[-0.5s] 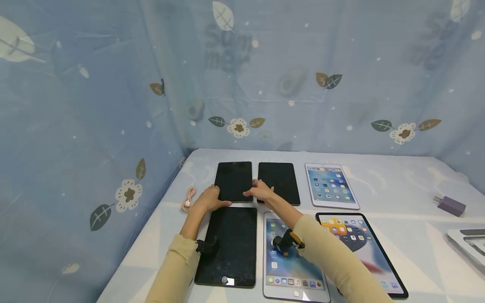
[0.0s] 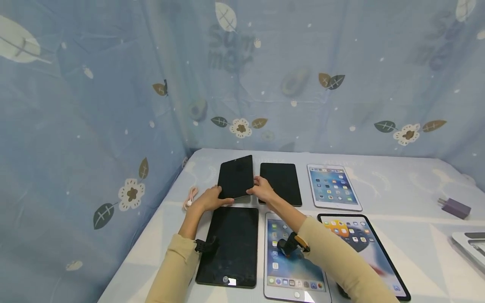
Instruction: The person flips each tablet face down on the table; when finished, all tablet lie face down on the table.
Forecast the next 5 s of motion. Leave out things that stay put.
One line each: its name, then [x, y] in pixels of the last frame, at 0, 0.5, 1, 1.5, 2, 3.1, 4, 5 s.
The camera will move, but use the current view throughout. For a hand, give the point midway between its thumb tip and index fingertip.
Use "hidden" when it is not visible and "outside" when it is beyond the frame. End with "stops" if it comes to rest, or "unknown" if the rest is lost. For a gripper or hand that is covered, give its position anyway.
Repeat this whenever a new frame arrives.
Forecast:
black tablet with gray back: [236, 177] [239, 171] [243, 171] [247, 171] [245, 172] [233, 170] [234, 172] [235, 181]
left hand: [226, 193] [232, 189] [239, 186] [244, 185] [243, 181] [221, 169] [216, 175] [222, 195]
right hand: [249, 183] [248, 175] [246, 174] [245, 171] [243, 169] [231, 186] [236, 192] [238, 202]

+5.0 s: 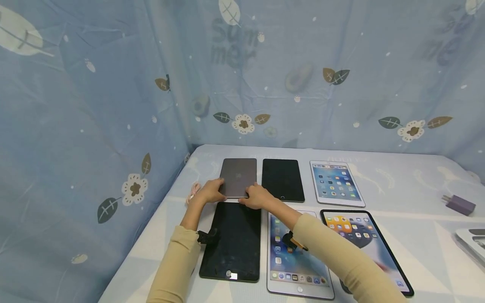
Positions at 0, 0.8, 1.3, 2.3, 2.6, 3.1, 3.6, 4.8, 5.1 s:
black tablet with gray back: [283, 179] [283, 179] [282, 179] [282, 180] [282, 172] [287, 168] [291, 169] [285, 170] [281, 169]
left hand: [224, 191] [236, 195] [266, 193] [270, 193] [270, 190] [281, 189] [287, 188] [283, 172] [276, 168]
right hand: [241, 198] [252, 192] [285, 194] [298, 193] [297, 181] [298, 172] [300, 170] [282, 186] [281, 191]

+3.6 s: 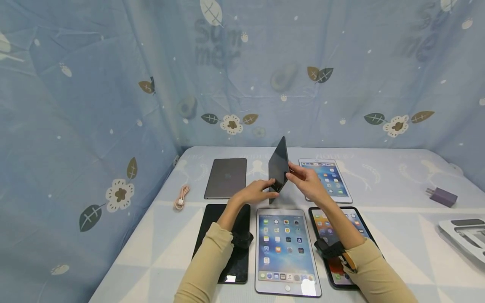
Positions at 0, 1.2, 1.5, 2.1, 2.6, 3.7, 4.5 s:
black tablet with gray back: [278, 168] [272, 169] [268, 169] [261, 171] [265, 174] [273, 178] [274, 179]
left hand: [275, 187] [270, 172] [262, 168] [250, 178] [250, 190] [256, 197] [274, 203]
right hand: [286, 169] [270, 185] [269, 191] [271, 195] [279, 194] [287, 194] [302, 190]

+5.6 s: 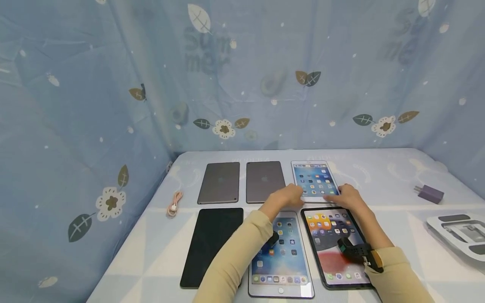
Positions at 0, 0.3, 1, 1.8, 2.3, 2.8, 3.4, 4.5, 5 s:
white tablet with gold back: [315, 180] [315, 180] [315, 169] [323, 168] [320, 169] [310, 167] [305, 174] [316, 181] [315, 182]
left hand: [300, 203] [300, 202] [310, 190] [324, 190] [325, 188] [313, 175] [302, 186] [303, 200] [287, 195]
right hand: [330, 197] [332, 194] [333, 167] [338, 162] [325, 163] [312, 175] [311, 192] [319, 206] [313, 195]

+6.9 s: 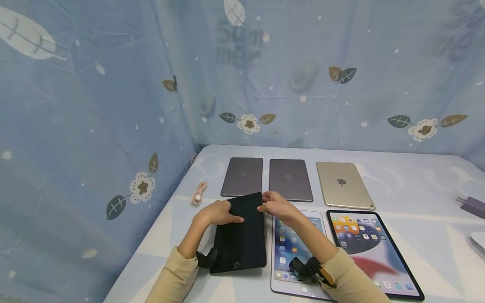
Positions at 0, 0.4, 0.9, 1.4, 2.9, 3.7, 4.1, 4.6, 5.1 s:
black tablet with gray back: [240, 233] [243, 229] [252, 226] [256, 231] [242, 235] [243, 240] [243, 240] [249, 243] [249, 243]
left hand: [233, 220] [241, 211] [251, 206] [254, 206] [223, 204] [224, 217] [227, 217] [267, 220] [280, 233]
right hand: [258, 202] [257, 192] [257, 186] [257, 188] [254, 222] [260, 228] [260, 226] [290, 225] [313, 229]

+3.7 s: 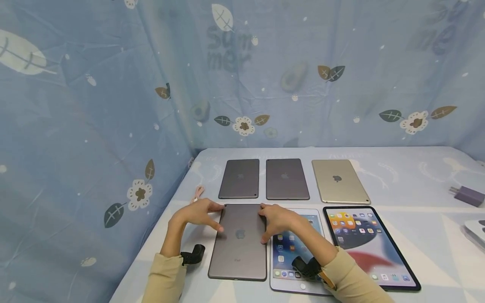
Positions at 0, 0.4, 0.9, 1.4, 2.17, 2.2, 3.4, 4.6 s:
white tablet with gold back: [299, 250] [299, 250] [299, 250] [299, 251] [299, 247] [299, 246] [301, 239] [295, 242]
left hand: [221, 219] [224, 218] [263, 220] [276, 232] [275, 236] [275, 236] [301, 218] [279, 206]
right hand: [257, 227] [257, 226] [286, 223] [308, 226] [310, 219] [310, 217] [301, 193] [290, 216]

